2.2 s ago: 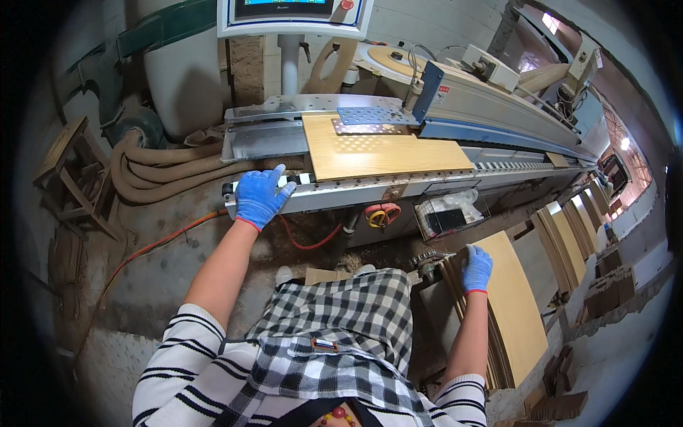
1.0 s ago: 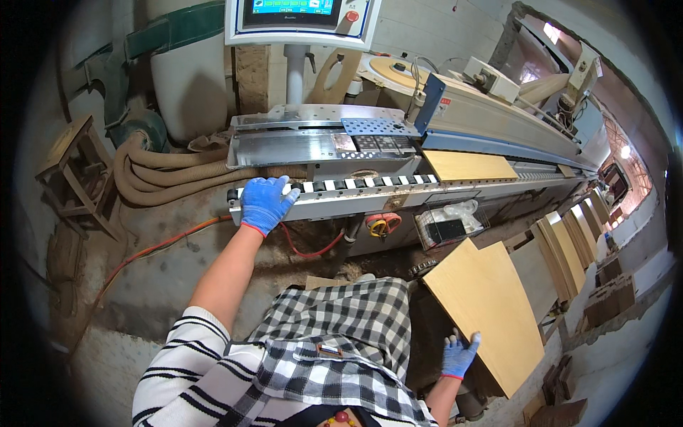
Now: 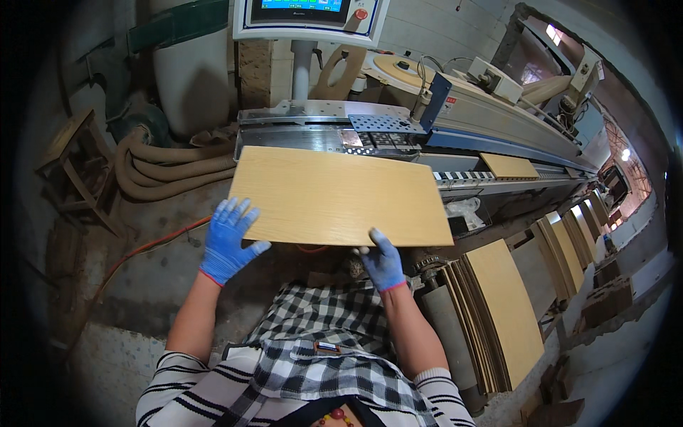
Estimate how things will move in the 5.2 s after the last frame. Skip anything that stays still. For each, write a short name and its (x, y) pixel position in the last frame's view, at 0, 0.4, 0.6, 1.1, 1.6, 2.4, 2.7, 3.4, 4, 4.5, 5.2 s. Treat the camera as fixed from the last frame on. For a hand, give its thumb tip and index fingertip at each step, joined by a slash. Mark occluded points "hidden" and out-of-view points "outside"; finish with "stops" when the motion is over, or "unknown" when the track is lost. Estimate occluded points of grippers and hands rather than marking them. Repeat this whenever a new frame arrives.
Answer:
light wood-grain rectangular panel: (339, 197) (318, 152) (325, 147) (382, 153) (388, 182) (378, 155) (558, 167) stops
light wood-grain rectangular panel: (508, 310) (508, 310) (508, 310) (508, 310) (508, 310) (509, 309) (509, 309) (504, 311) (480, 308) (371, 210) (319, 157)
left hand: (266, 244)/(256, 212) (257, 194)/(243, 169) (257, 192)/(242, 168) (229, 195)/(221, 171) (227, 190)/(222, 169) (296, 190)/(283, 162) (298, 193)/(288, 166) (296, 187)/(286, 173) (292, 198)/(286, 173) (292, 262)/(286, 223) (251, 191)/(237, 172)
right hand: (376, 231)/(372, 226) (377, 245)/(377, 232) (384, 280)/(388, 267) (383, 287)/(387, 278) (385, 286)/(386, 277) (456, 262)/(461, 247) (457, 269)/(461, 257) (496, 326)/(481, 323) (491, 349)/(485, 347) (396, 257)/(390, 251) (380, 267)/(383, 252)

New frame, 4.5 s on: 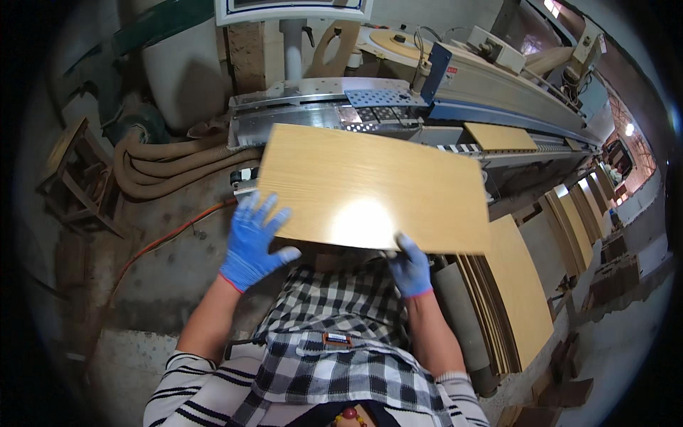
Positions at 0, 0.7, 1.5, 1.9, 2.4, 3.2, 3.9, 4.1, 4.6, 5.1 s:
light wood-grain rectangular panel: (374, 190) (308, 138) (324, 124) (326, 123) (373, 129) (555, 136) stops
light wood-grain rectangular panel: (521, 288) (521, 288) (521, 288) (521, 288) (521, 288) (518, 286) (494, 288) (489, 287) (493, 287) (403, 205)
left hand: (294, 250)/(285, 210) (248, 179)/(232, 160) (221, 185)/(214, 168) (222, 184)/(216, 166) (246, 177)/(239, 158) (287, 171)/(275, 152) (284, 170)/(277, 154) (284, 171)/(276, 154) (286, 200)/(282, 172) (321, 266)/(313, 219)
right hand: (403, 237)/(396, 231) (387, 248)/(389, 231) (389, 273)/(389, 265) (389, 272)/(389, 265) (397, 267)/(398, 258) (459, 270)/(462, 254) (487, 308)/(475, 306) (502, 324)/(492, 324) (510, 333)/(507, 329) (446, 257)/(440, 248)

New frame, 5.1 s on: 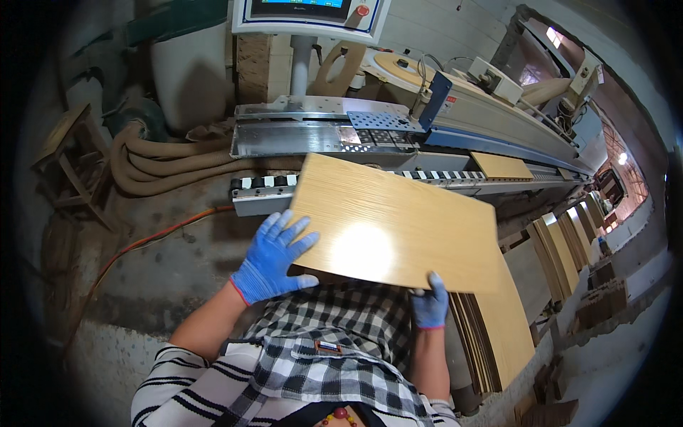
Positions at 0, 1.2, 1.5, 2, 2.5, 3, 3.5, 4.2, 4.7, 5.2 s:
light wood-grain rectangular panel: (395, 224) (328, 148) (332, 148) (339, 150) (367, 153) (546, 169) stops
light wood-grain rectangular panel: (506, 322) (506, 322) (506, 322) (506, 322) (506, 322) (504, 307) (500, 310) (480, 318) (423, 249) (317, 178)
left hand: (313, 278)/(309, 232) (225, 191)/(217, 171) unknown
right hand: (432, 276)/(428, 268) (365, 303)/(365, 292) (365, 302)/(365, 292) (365, 302)/(364, 292) (427, 275)/(433, 263) (448, 274)/(451, 263) (487, 323)/(472, 322) (488, 356)/(482, 351) (459, 307)/(455, 298) (363, 212)/(353, 207)

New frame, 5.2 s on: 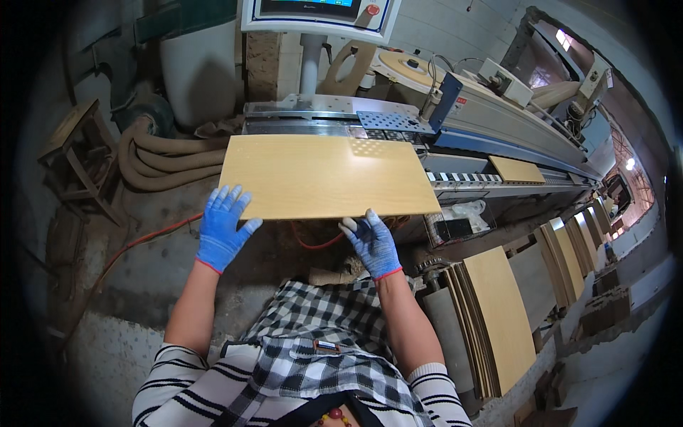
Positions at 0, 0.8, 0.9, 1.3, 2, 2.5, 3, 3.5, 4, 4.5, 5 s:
light wood-grain rectangular panel: (329, 177) (339, 150) (340, 150) (342, 150) (358, 151) (390, 156) (553, 175) stops
light wood-grain rectangular panel: (502, 317) (502, 317) (502, 317) (502, 317) (502, 317) (502, 317) (503, 319) (499, 319) (479, 323) (433, 251) (324, 177)
left hand: (257, 221)/(246, 195) (249, 186)/(236, 164) (240, 186)/(229, 165) (232, 186)/(226, 167) (250, 184)/(240, 162) (300, 184)/(288, 162) (294, 182)/(288, 166) (294, 180)/(288, 167) (293, 182)/(288, 168) (304, 211)/(298, 175) (254, 223)/(244, 196)
right hand: (373, 213)/(362, 207) (375, 300)/(378, 289) (375, 300)/(378, 289) unknown

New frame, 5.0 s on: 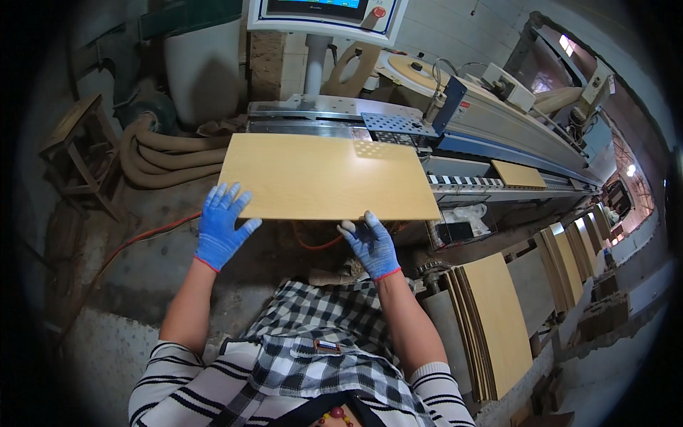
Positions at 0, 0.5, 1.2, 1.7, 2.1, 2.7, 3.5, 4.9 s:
light wood-grain rectangular panel: (328, 177) (323, 150) (328, 153) (332, 152) (363, 156) (565, 182) stops
light wood-grain rectangular panel: (499, 322) (499, 322) (499, 322) (499, 322) (499, 322) (502, 321) (492, 323) (340, 190)
left hand: (256, 222)/(247, 195) (258, 186)/(245, 162) (228, 186)/(223, 166) (237, 185)/(231, 164) (285, 182)/(276, 159) (303, 186)/(298, 163) (301, 183)/(298, 166) (271, 234)/(263, 206)
right hand: (372, 215)/(362, 209) (395, 289)/(397, 278) (383, 302)/(384, 289) (383, 301)/(383, 288) (398, 293)/(397, 285) (457, 280)/(459, 266) (480, 336)/(468, 335) (377, 223)/(368, 218)

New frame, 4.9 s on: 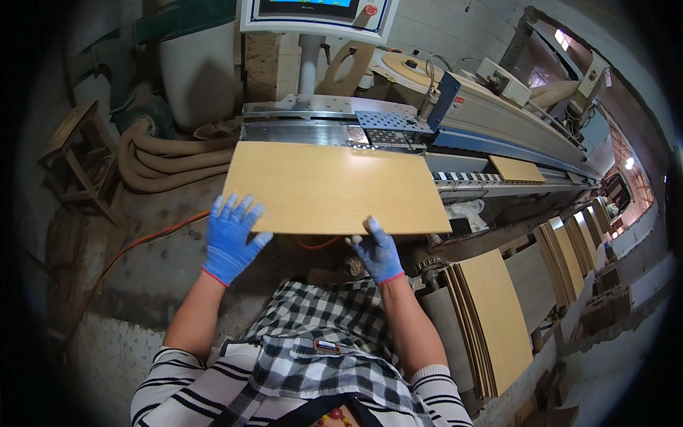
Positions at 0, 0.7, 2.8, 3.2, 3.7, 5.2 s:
light wood-grain rectangular panel: (334, 189) (322, 149) (410, 158) stops
light wood-grain rectangular panel: (498, 318) (498, 318) (500, 317) (495, 321) (480, 324) (314, 157)
left hand: (267, 235)/(258, 207) (262, 185)/(247, 165) (290, 185)/(286, 169) (289, 183)/(286, 168) (289, 183)/(286, 169) (257, 201)/(247, 173)
right hand: (373, 221)/(364, 217) (377, 303)/(379, 292) (452, 275)/(455, 262) (458, 321)/(455, 318) (472, 347)/(458, 343) (385, 223)/(374, 212)

